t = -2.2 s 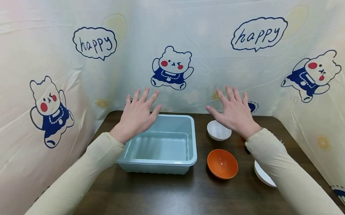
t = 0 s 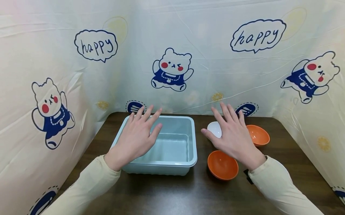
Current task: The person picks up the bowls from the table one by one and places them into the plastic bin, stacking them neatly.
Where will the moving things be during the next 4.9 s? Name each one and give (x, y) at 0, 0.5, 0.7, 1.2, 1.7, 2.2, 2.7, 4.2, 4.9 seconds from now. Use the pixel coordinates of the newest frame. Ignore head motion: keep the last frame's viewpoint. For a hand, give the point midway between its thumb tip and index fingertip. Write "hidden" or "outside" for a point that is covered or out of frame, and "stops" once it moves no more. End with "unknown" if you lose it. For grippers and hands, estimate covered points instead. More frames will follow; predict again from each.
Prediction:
left hand: (156, 118) (156, 121) (152, 122) (131, 124) (117, 132) (109, 137) (109, 141) (110, 138) (110, 138)
right hand: (203, 119) (204, 124) (205, 127) (210, 140) (213, 148) (214, 158) (216, 162) (218, 166) (219, 165)

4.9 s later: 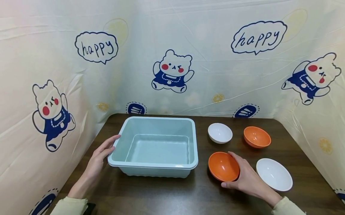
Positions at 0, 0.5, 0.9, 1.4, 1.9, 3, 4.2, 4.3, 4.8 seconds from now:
orange bowl: (224, 167) (224, 167) (225, 167) (225, 161) (225, 156) (221, 145) (199, 130) (198, 130) (187, 127)
right hand: (220, 167) (220, 167) (221, 165) (221, 160) (221, 155) (217, 143) (196, 128) (194, 128) (183, 124)

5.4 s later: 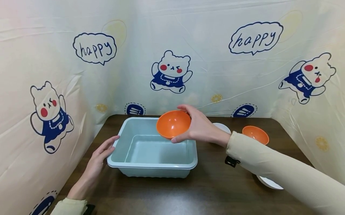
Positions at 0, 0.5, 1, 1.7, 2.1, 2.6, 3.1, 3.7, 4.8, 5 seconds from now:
orange bowl: (174, 125) (166, 126) (158, 128) (147, 129) (142, 129) (139, 131) (138, 135) (139, 139) (139, 144) (139, 144)
right hand: (169, 122) (160, 123) (152, 126) (141, 127) (137, 128) (135, 130) (134, 133) (135, 138) (135, 143) (136, 144)

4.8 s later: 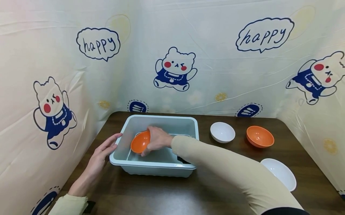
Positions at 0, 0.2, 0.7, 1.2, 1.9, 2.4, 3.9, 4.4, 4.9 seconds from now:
right hand: (138, 141) (138, 142) (139, 142) (140, 143) (139, 145) (139, 144) (142, 138) (143, 137) (145, 138)

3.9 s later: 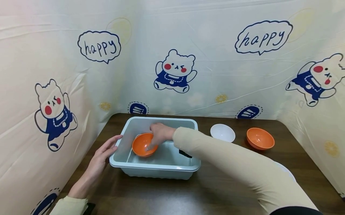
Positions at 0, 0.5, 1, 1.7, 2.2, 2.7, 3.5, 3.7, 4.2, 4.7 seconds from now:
right hand: (142, 140) (143, 138) (145, 140) (152, 143) (160, 145) (167, 149) (183, 156) (188, 155) (196, 158) (209, 158)

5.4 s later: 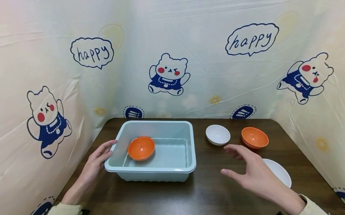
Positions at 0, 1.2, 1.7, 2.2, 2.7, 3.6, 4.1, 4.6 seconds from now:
right hand: (217, 161) (249, 166) (259, 169) (263, 173) (267, 177) stops

